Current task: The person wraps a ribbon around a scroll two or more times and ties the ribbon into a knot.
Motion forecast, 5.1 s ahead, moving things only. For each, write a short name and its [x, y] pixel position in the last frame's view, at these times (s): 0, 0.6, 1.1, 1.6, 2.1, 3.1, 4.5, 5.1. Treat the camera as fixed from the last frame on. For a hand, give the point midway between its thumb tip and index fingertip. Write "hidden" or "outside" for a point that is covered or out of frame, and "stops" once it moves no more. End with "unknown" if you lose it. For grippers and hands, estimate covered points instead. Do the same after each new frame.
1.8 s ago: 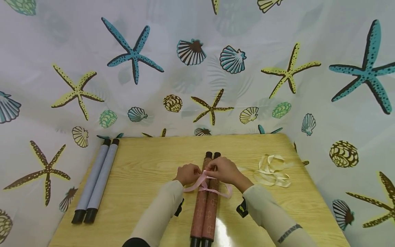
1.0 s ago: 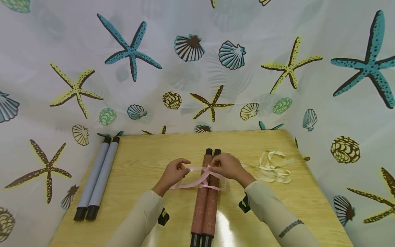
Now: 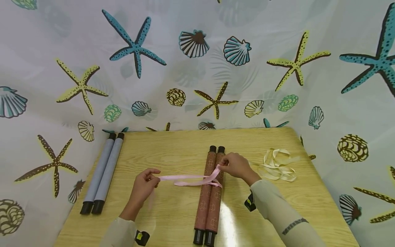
left hand: [165, 174] [211, 218] [240, 230] [211, 176] [214, 172] [210, 171] stops
right hand: [219, 166] [218, 164] [215, 165] [212, 166] [212, 167] [216, 179] [215, 185] [213, 185]

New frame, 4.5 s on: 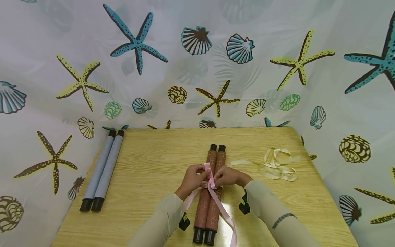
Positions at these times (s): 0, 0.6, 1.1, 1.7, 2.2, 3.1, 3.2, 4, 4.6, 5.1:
left hand: [211, 170] [209, 170] [210, 170] [200, 172] [196, 173] [193, 170] [193, 170] [192, 174] [202, 206] [205, 210]
right hand: [215, 184] [213, 184] [215, 185] [220, 178] [232, 178] [246, 186] [247, 186] [242, 182] [220, 216] [215, 211]

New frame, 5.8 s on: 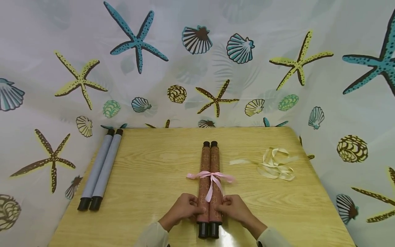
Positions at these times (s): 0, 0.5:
red-brown scroll: [210, 186] [189, 174]
pink ribbon: [212, 176] [190, 164]
left hand: [204, 205] [184, 193]
right hand: [216, 203] [196, 191]

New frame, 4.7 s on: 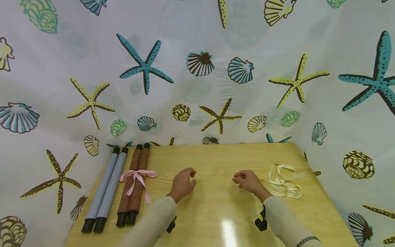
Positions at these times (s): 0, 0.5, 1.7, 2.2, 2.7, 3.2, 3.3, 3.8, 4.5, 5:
cream ribbon: [283, 182] [283, 182] [276, 181] [274, 183] [274, 186] [272, 195] [270, 198] [263, 202] [251, 195] [238, 186]
left hand: [197, 175] [231, 185] [230, 194] [214, 201] [193, 208] [171, 223] [166, 225] [154, 230] [131, 239] [110, 244]
right hand: [232, 176] [267, 172] [286, 181] [287, 181] [289, 182] [289, 184] [290, 183] [293, 184] [293, 185] [294, 186]

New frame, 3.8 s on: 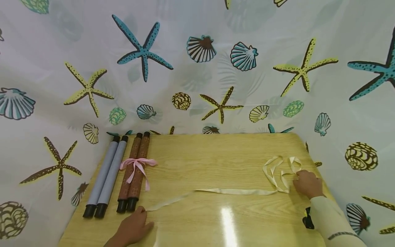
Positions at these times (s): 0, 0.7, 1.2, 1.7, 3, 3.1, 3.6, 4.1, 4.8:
light blue scroll: [109, 175] [109, 175] [109, 175] [109, 175] [109, 173] [109, 173] [109, 172] [112, 172] [122, 169]
cream ribbon: [262, 191] [250, 184] [237, 176] [232, 175] stops
left hand: [154, 216] [132, 225] [111, 229] [103, 233] [113, 187] [113, 186] [112, 186] [115, 185] [124, 183]

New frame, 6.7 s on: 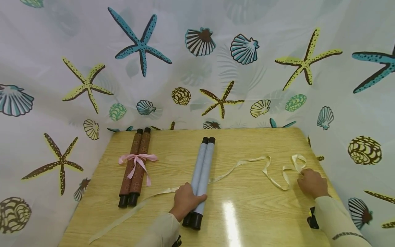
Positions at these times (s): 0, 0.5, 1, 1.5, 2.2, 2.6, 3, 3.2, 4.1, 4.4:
light blue scroll: [201, 179] [205, 182] stops
cream ribbon: [235, 168] [234, 168] [234, 168] [235, 167] [237, 167] [236, 166] [230, 170] [228, 179] [224, 177] [224, 177]
left hand: [201, 191] [205, 192] [208, 192] [164, 193] [163, 180] [161, 160] [158, 146] [156, 141] [140, 127] [135, 124]
right hand: [297, 173] [297, 173] [296, 173] [303, 173] [308, 181] [307, 182] [308, 181] [308, 179] [303, 174] [297, 170]

